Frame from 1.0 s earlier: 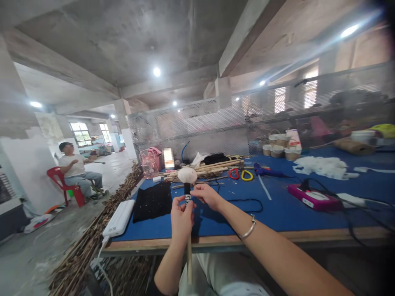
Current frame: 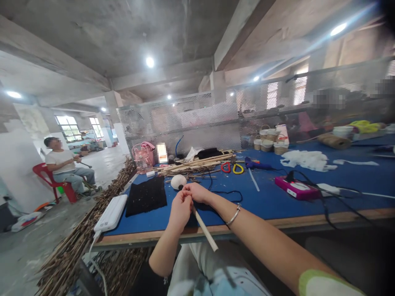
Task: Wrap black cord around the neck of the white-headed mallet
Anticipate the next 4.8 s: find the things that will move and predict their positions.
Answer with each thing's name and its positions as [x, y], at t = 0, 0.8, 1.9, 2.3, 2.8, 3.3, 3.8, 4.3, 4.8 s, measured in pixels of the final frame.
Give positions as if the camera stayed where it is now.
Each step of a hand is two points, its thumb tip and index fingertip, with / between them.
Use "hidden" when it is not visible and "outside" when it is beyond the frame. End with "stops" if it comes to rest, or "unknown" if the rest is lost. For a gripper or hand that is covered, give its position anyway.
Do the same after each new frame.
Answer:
white-headed mallet with wooden handle: [191, 206] [186, 203] [176, 200] [176, 199] [182, 202] [180, 199] stops
left hand: [190, 195]/[190, 195] [184, 185]/[182, 184] [179, 190]/[176, 190] [177, 189]/[174, 192] [180, 193]/[186, 195] [186, 190]/[181, 188] [183, 192]/[179, 191] stops
right hand: [183, 197]/[184, 197] [176, 190]/[180, 194] [184, 183]/[194, 188] [183, 186]/[193, 189] [187, 187]/[185, 187] [183, 184]/[186, 188] [183, 188]/[187, 191] [181, 189]/[181, 192] [182, 188]/[182, 190]

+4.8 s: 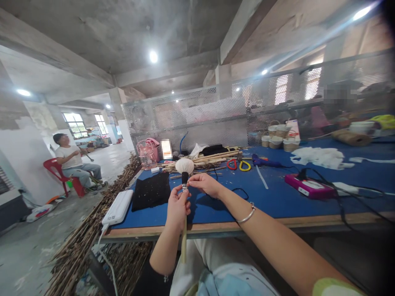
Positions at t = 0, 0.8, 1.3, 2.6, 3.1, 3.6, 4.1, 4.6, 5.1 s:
white-headed mallet with wooden handle: [185, 197] [185, 197] [186, 197] [171, 202] [152, 214] [117, 235] [163, 220] [169, 219] [167, 220]
black cord: [238, 189] [238, 189] [238, 189] [223, 191] [237, 200] [261, 216] [239, 285] [232, 278] [213, 266]
left hand: [190, 188]/[185, 186] [189, 189]/[186, 188] [193, 191]/[186, 186] [176, 186]/[178, 187] unknown
right hand: [188, 183]/[187, 185] [188, 184]/[189, 184] [188, 184]/[191, 184] [202, 192]/[200, 187] unknown

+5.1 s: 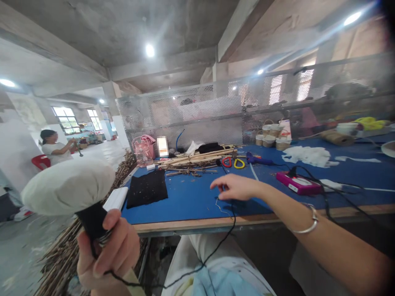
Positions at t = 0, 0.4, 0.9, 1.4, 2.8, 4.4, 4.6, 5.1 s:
white-headed mallet with wooden handle: [163, 216] [161, 217] [178, 204] [169, 197] [170, 197] [178, 203] [172, 195] [178, 198]
black cord: [207, 260] [218, 266] [221, 272] [218, 251] [222, 242] [222, 248] [222, 247] [204, 253]
right hand: [218, 195]/[214, 191] [237, 193]/[233, 194] [210, 183]/[208, 183] [199, 180]/[199, 176] [200, 160]/[198, 156] [192, 166]/[191, 164] [198, 176]/[199, 169] [197, 204]/[189, 183]

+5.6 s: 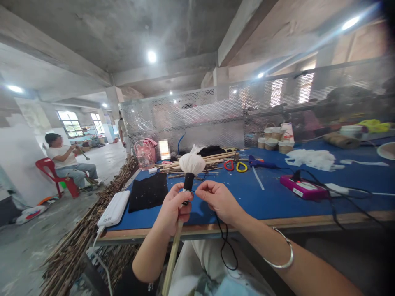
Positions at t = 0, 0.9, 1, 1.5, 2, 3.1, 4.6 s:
white-headed mallet with wooden handle: [185, 204] [192, 199] [192, 199] [186, 200] [187, 199] [185, 200] [183, 200]
black cord: [225, 243] [221, 233] [221, 234] [219, 235] [220, 234] [216, 232] [216, 233]
left hand: [193, 191]/[189, 187] [195, 190]/[191, 187] [199, 193]/[191, 187] [191, 191]/[184, 188] [190, 192]/[189, 190] [188, 193]/[186, 191] [185, 193]/[184, 193]
right hand: [196, 191]/[198, 194] [193, 187]/[194, 186] [192, 187]/[194, 186] [192, 187]/[195, 188] [191, 187]/[195, 188] [190, 190]/[195, 190] [190, 194]/[191, 196]

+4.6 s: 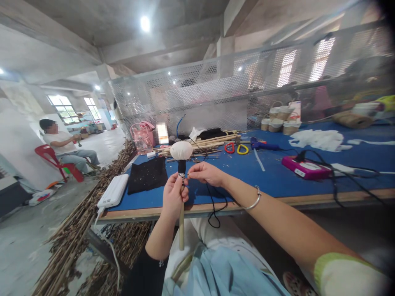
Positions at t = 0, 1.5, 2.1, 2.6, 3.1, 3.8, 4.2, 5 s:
white-headed mallet with wooden handle: [181, 182] [182, 198] [185, 208] [191, 209] [204, 212] [199, 206] [195, 207] [195, 208]
black cord: [214, 212] [212, 223] [207, 226] [210, 229] [209, 187] [219, 230] [206, 182] [218, 234]
left hand: [183, 175]/[182, 175] [182, 189]/[185, 193] [183, 196]/[192, 199] [185, 197]/[199, 230] [201, 205]/[205, 211] [199, 205]/[204, 212] [196, 204]/[197, 210] [193, 207]/[197, 215]
right hand: [189, 176]/[190, 178] [195, 185]/[207, 198] [196, 190]/[209, 202] [192, 195]/[203, 203] [205, 200]/[214, 207] [204, 193]/[216, 207] [204, 194]/[220, 209] [206, 197]/[216, 206]

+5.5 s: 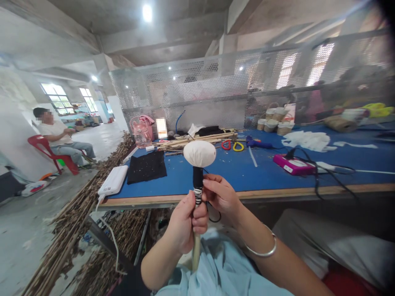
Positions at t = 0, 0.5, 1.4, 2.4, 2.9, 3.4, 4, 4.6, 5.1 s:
white-headed mallet with wooden handle: [197, 196] [194, 195] [196, 196] [193, 169] [187, 177] [193, 180] [190, 179] stops
black cord: [214, 220] [215, 216] [214, 214] [210, 195] [199, 164] [200, 173] [198, 173] [198, 176] [199, 177]
left hand: [194, 189]/[203, 200] [192, 188]/[199, 198] [191, 189]/[200, 200] [201, 169]/[194, 165] [187, 170]/[189, 173] [192, 173]/[199, 181] [193, 172]/[192, 177] [192, 176]/[192, 173] [192, 178]/[193, 180]
right hand: [203, 181]/[208, 191] [201, 182]/[207, 195] [202, 183]/[205, 197] [194, 159]/[194, 161] [196, 164]/[199, 171] [196, 170]/[192, 167] [195, 173]/[194, 177] [196, 179]/[194, 182] [198, 177]/[197, 180]

